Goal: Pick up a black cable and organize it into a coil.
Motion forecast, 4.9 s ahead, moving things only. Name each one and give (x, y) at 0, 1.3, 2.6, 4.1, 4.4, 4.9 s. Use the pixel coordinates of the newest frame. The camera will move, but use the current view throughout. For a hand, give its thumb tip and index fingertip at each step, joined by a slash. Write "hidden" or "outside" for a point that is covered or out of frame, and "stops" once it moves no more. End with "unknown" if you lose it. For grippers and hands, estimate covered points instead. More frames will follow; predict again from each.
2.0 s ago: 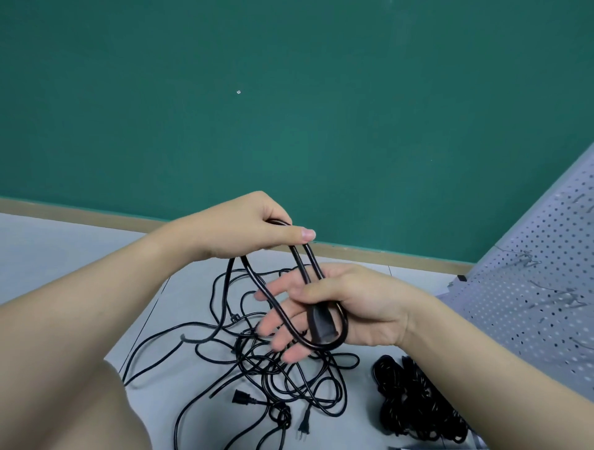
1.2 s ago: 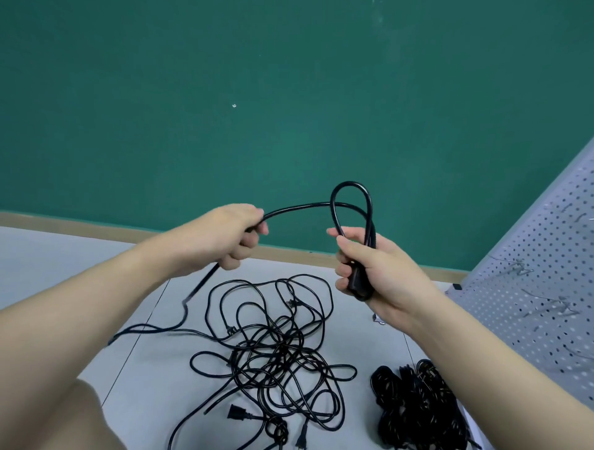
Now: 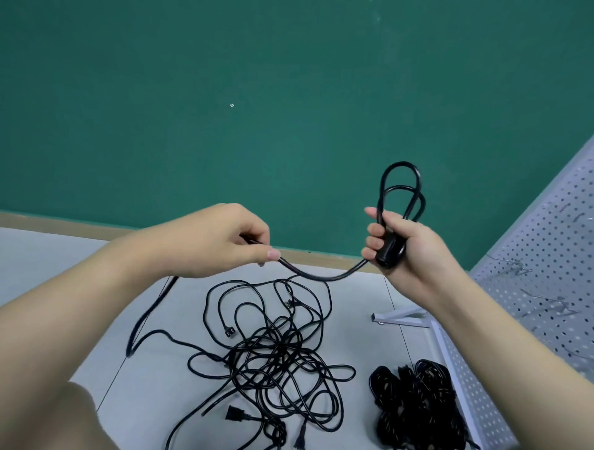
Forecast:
black power cable: (390, 232) (326, 262) (390, 236) (421, 227) (404, 240) (340, 286)
left hand: (284, 252)/(258, 265) (281, 198)/(290, 252) (274, 241)/(257, 281) (302, 275)/(263, 297) (311, 287)/(283, 304) (346, 261)/(290, 250)
right hand: (378, 214)/(364, 213) (301, 281)/(281, 288) (369, 212)/(366, 221) (398, 197)/(401, 212) (395, 191)/(383, 222) (317, 309)/(297, 296)

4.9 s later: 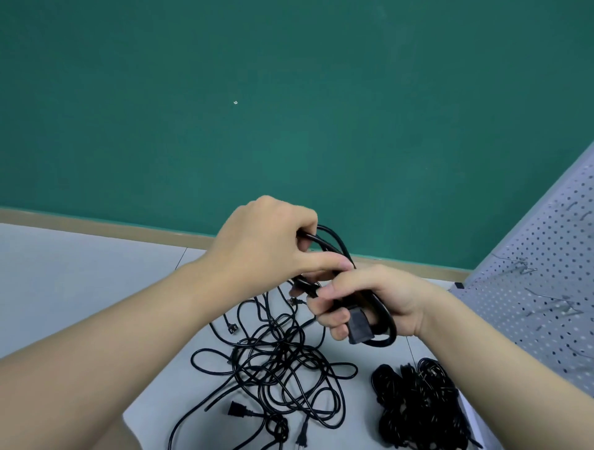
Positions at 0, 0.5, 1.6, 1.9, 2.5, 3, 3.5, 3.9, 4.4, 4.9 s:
black power cable: (343, 283) (349, 274) (376, 236) (421, 228) (386, 243) (325, 276) (322, 334) (390, 241) (372, 257) (403, 225)
left hand: (349, 258)/(293, 247) (304, 209)/(264, 242) (340, 263)/(315, 310) (311, 255)/(283, 283) (326, 265)/(322, 283) (329, 268)/(280, 245) (322, 263)/(280, 260) (290, 210)/(277, 252) (331, 257)/(307, 284) (348, 255)/(326, 290)
right hand: (320, 306)/(300, 293) (333, 308)/(305, 307) (340, 229)/(340, 236) (396, 211)/(405, 211) (378, 193)/(347, 227) (308, 307)/(284, 276) (321, 373)/(310, 376) (361, 258)/(353, 244) (344, 255)/(328, 242) (381, 210)/(375, 200)

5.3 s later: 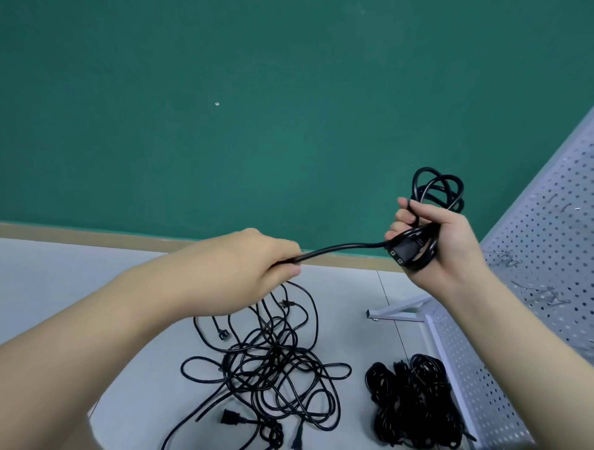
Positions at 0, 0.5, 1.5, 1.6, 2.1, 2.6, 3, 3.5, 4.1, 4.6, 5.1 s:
black power cable: (422, 225) (399, 235) (313, 285) (308, 293) (349, 236) (363, 231) (383, 235) (429, 223) (315, 267) (311, 290) (307, 289)
left hand: (302, 264)/(277, 277) (321, 321)/(280, 334) (329, 274)/(287, 229) (325, 256)/(293, 241) (261, 200)/(253, 247) (308, 262)/(301, 283) (320, 276)/(304, 296) (308, 249)/(295, 255) (309, 255)/(271, 234) (309, 253)/(315, 241) (290, 202)/(254, 229)
right hand: (403, 205)/(398, 203) (375, 220)/(381, 225) (292, 330)/(278, 307) (303, 341)/(278, 316) (323, 265)/(299, 230) (334, 238)/(334, 223) (352, 227)/(354, 207) (409, 203)/(425, 211) (263, 267)/(269, 275) (265, 306)/(290, 303) (297, 326)/(255, 302)

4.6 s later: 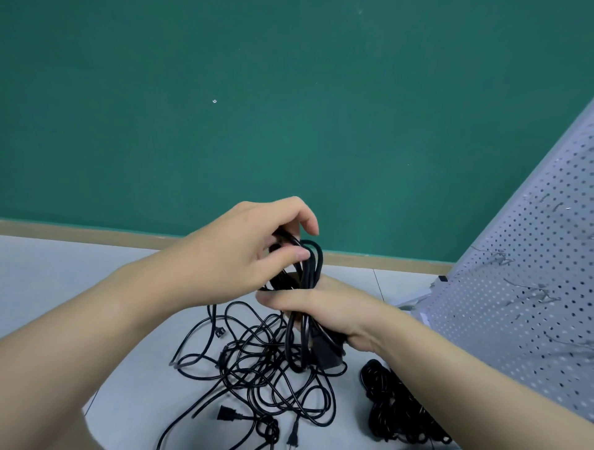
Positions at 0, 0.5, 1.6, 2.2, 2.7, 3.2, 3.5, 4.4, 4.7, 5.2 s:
black power cable: (306, 286) (303, 284) (346, 240) (415, 219) (358, 249) (335, 262) (316, 291) (350, 236) (331, 251) (347, 239)
left hand: (304, 249)/(311, 238) (286, 199)/(251, 226) (313, 263)/(301, 289) (290, 242)/(270, 262) (330, 247)/(325, 264) (321, 262)/(287, 246) (323, 260)/(279, 232) (281, 236)/(273, 265) (299, 285)/(292, 299) (299, 319)/(294, 312)
right hand: (261, 301)/(285, 299) (293, 320)/(251, 298) (336, 256)/(316, 225) (398, 209)/(388, 205) (329, 217)/(326, 237) (301, 279)/(286, 272) (317, 335)/(289, 319) (337, 254)/(323, 226) (314, 277)/(293, 246) (339, 256)/(313, 215)

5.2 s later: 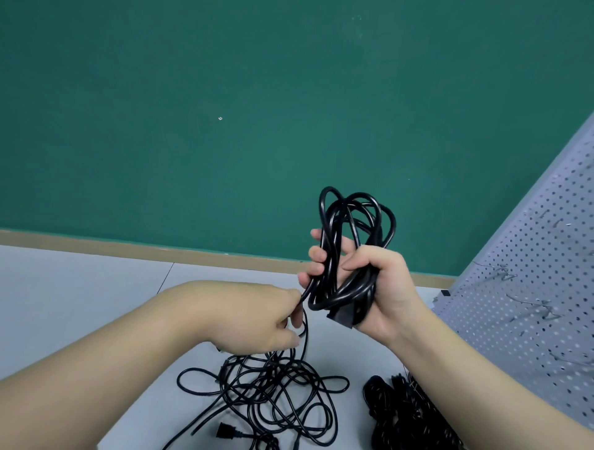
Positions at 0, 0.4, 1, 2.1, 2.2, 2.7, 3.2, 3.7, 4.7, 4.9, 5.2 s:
black power cable: (348, 255) (410, 228) (341, 259) (334, 287) (345, 272) (347, 254) (371, 240) (408, 235) (321, 293) (319, 295) (328, 288)
left hand: (301, 335)/(295, 327) (316, 326)/(303, 332) (331, 276)/(319, 284) (271, 207)/(248, 244) (272, 214)/(251, 248) (306, 267)/(291, 305) (315, 268)/(301, 307) (305, 265)/(291, 281) (329, 287)/(282, 265) (318, 271)/(297, 248) (277, 215)/(266, 233)
right hand: (340, 273)/(315, 231) (398, 227)/(384, 209) (308, 234)/(312, 260) (330, 322)/(288, 298) (337, 299)/(302, 272) (330, 259)/(327, 248) (360, 236)/(344, 218) (391, 215)/(396, 227) (309, 330)/(302, 333) (319, 330)/(282, 322) (309, 296)/(281, 296)

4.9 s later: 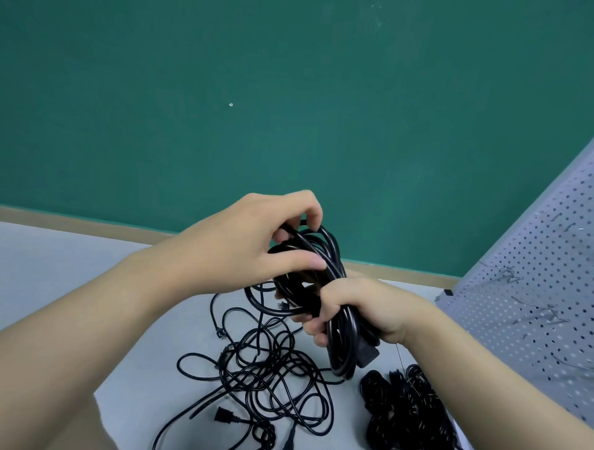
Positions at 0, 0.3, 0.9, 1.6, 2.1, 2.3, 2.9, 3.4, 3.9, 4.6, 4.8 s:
black power cable: (328, 286) (338, 279) (360, 246) (396, 227) (423, 231) (386, 238) (327, 277) (318, 305) (321, 275) (368, 238) (357, 241)
left hand: (329, 261)/(309, 237) (289, 203)/(276, 221) (314, 246)/(311, 277) (337, 249)/(311, 303) (323, 270)/(302, 289) (331, 270)/(306, 283) (340, 311)/(285, 260) (327, 302)/(281, 255) (278, 155)/(266, 216) (307, 235)/(281, 272) (323, 251)/(290, 285)
right hand: (327, 320)/(288, 311) (321, 285)/(291, 284) (340, 244)/(325, 250) (391, 214)/(373, 199) (410, 207)/(416, 226) (353, 222)/(368, 236) (291, 276)/(286, 285) (289, 334)/(301, 331) (323, 300)/(276, 282) (359, 247)/(330, 235) (343, 251)/(325, 243)

